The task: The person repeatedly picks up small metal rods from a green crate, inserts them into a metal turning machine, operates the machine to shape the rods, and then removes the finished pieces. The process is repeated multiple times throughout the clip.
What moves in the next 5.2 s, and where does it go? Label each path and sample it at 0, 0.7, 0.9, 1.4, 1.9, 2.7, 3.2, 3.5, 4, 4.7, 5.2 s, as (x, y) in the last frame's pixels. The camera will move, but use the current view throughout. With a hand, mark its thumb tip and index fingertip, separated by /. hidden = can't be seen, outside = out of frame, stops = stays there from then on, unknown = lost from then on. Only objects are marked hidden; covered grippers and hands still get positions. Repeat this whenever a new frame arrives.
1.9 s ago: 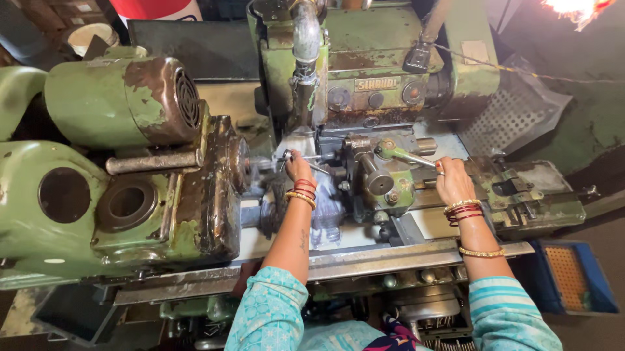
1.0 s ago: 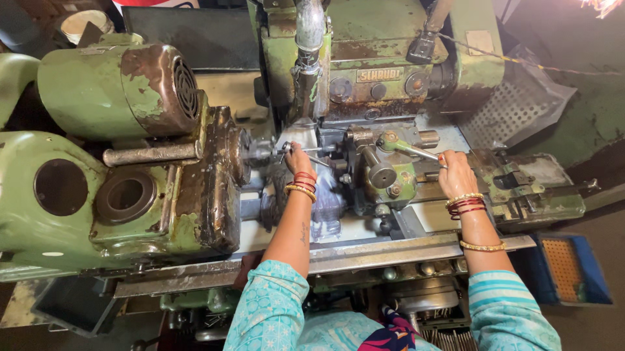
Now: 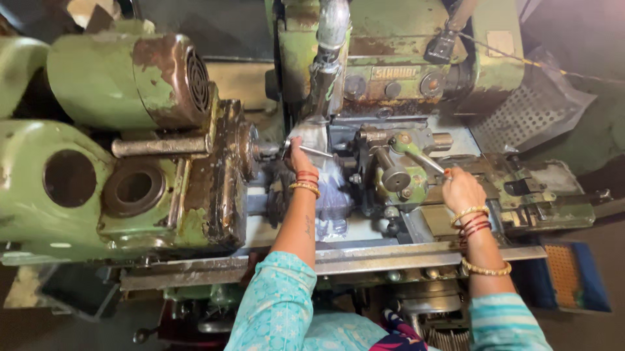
slim steel rod: (315, 153) (312, 163) (311, 163) hidden hidden outside outside outside hidden hidden hidden
ring-shaped steel drive dog: hidden hidden hidden hidden hidden outside outside outside (253, 318) (298, 288) (279, 299)
left hand: (294, 133)/(296, 134) (281, 135)/(293, 134) (281, 135)/(292, 135) (316, 138)/(317, 144) (299, 181)/(277, 158) outside/(208, 348) outside outside outside outside outside
right hand: (450, 176)/(450, 171) (453, 172)/(452, 167) (450, 184)/(451, 175) (583, 225)/(575, 222) (484, 251)/(487, 243) (233, 339)/(232, 347) outside outside (259, 318)/(263, 323) (307, 293)/(309, 299) (288, 299)/(290, 308)

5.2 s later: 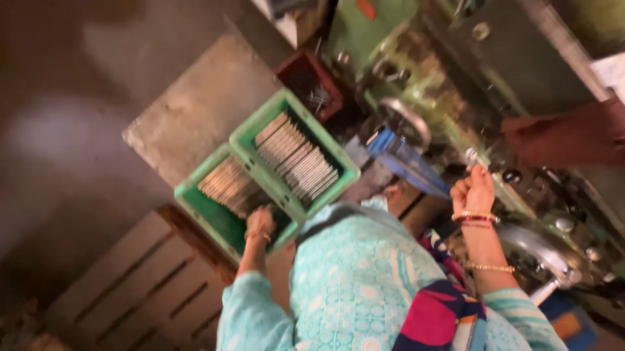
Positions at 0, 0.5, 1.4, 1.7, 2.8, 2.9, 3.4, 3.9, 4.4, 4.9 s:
slim steel rod: hidden (376, 132) (413, 147) (420, 154) (461, 137) (478, 140) hidden hidden hidden hidden
ring-shaped steel drive dog: (472, 156) (421, 136) (436, 164) (433, 181) (458, 136) (473, 139) (589, 84) outside outside outside
small hex key: hidden hidden hidden hidden (578, 195) (591, 199) outside outside hidden hidden
left hand: (270, 207)/(268, 201) (384, 136)/(390, 120) (449, 172)/(450, 156) (469, 179)/(456, 168) (496, 139)/(472, 140) (515, 141)/(494, 143) outside outside outside outside
right hand: (481, 164)/(472, 171) (433, 138)/(423, 144) (441, 161)/(436, 180) (442, 171)/(437, 189) (573, 193)/(561, 192) (586, 196)/(572, 194) outside outside outside outside

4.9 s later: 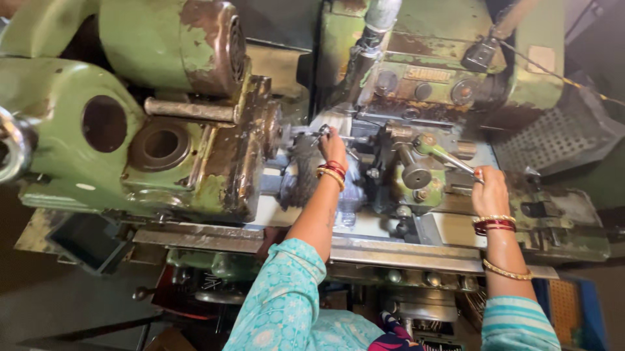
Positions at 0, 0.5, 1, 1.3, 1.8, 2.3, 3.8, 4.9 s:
slim steel rod: (337, 137) (337, 137) (337, 137) (337, 137) (336, 136) (333, 157) hidden outside
slim steel rod: hidden (342, 147) (341, 147) (341, 147) (338, 142) (330, 146) (327, 138) hidden
ring-shaped steel drive dog: (324, 131) (322, 131) (322, 130) (321, 130) (318, 129) (310, 139) (303, 138) hidden
left hand: (330, 122)/(332, 127) (328, 124)/(327, 125) (327, 124)/(326, 128) (327, 124)/(327, 128) (326, 118)/(330, 126) (316, 127)/(319, 132) (356, 161)/(351, 159) (221, 319)/(211, 310)
right hand: (479, 173)/(477, 166) (480, 180)/(477, 169) (481, 180)/(477, 170) (481, 179)/(478, 169) (476, 175)/(470, 176) (481, 172)/(481, 168) (546, 286)/(549, 279) (231, 304)/(230, 310)

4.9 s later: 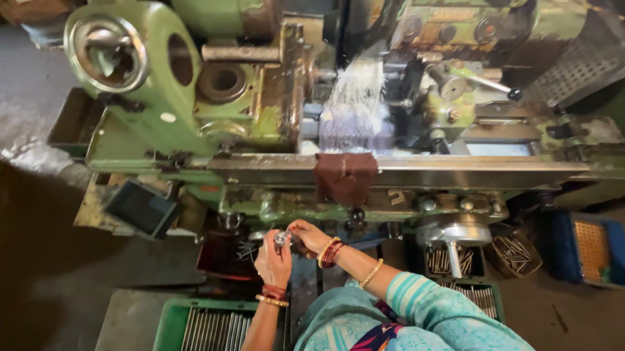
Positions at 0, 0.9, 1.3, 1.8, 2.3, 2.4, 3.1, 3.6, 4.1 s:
slim steel rod: (279, 244) (256, 269) (246, 326) (246, 334) hidden hidden hidden hidden hidden
ring-shaped steel drive dog: (280, 239) (267, 263) (328, 220) (347, 223) (351, 222) (352, 223) (333, 224) (326, 227) (291, 248)
left hand: (285, 236)/(274, 230) (278, 263)/(262, 261) (252, 319)/(242, 312) (240, 324)/(238, 318) outside outside outside outside (216, 319)/(219, 319)
right hand: (290, 226)/(290, 231) (277, 256)/(276, 261) (332, 220)/(332, 226) (352, 223)/(352, 230) (357, 223)/(355, 230) (359, 222)/(357, 229) (338, 223)/(337, 230) (333, 225)/(332, 232) (296, 250)/(298, 257)

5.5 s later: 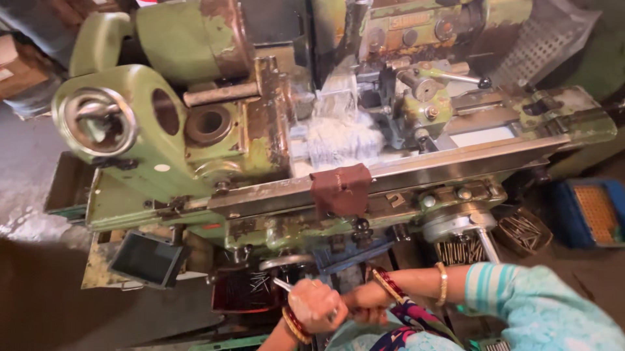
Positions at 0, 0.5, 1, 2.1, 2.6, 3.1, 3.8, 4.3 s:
slim steel rod: (334, 93) (334, 93) (334, 93) (334, 93) (334, 93) (334, 93) (339, 104) (342, 112)
slim steel rod: (298, 294) (320, 198) (353, 107) (350, 101) (349, 100) (350, 101) (342, 102) (340, 98)
ring-shaped steel drive dog: hidden (320, 199) (329, 95) (327, 93) (327, 93) (329, 92) (321, 101) (318, 101)
left hand: (338, 295)/(328, 300) (340, 171)/(324, 185) (333, 81)/(337, 85) (332, 83)/(334, 85) (331, 82)/(334, 84) (336, 82)/(338, 84) (324, 90)/(329, 93) (316, 88)/(325, 88)
right hand: (335, 301)/(356, 309) (404, 195)/(403, 200) (492, 54)/(490, 54) (477, 89)/(474, 82) (477, 89)/(474, 83) (478, 87)/(473, 83) (483, 82)/(479, 78) (480, 85)/(478, 83)

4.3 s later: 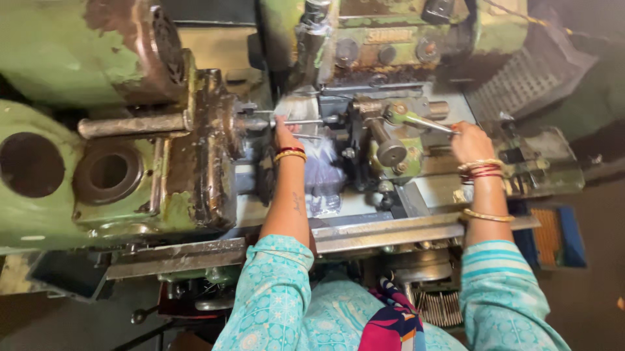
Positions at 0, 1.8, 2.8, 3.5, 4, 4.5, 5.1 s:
slim steel rod: (302, 137) (182, 331) outside outside hidden hidden hidden
slim steel rod: (300, 122) (284, 123) hidden hidden hidden hidden hidden
ring-shaped steel drive dog: hidden (182, 328) outside (271, 314) (280, 304) (271, 305) (223, 342)
left hand: (271, 107)/(283, 107) (179, 319)/(173, 315) outside outside outside outside outside
right hand: (455, 135)/(453, 130) (270, 299)/(271, 297) outside (275, 313)/(278, 322) (287, 305)/(287, 315) (279, 305)/(281, 315) (230, 340)/(234, 349)

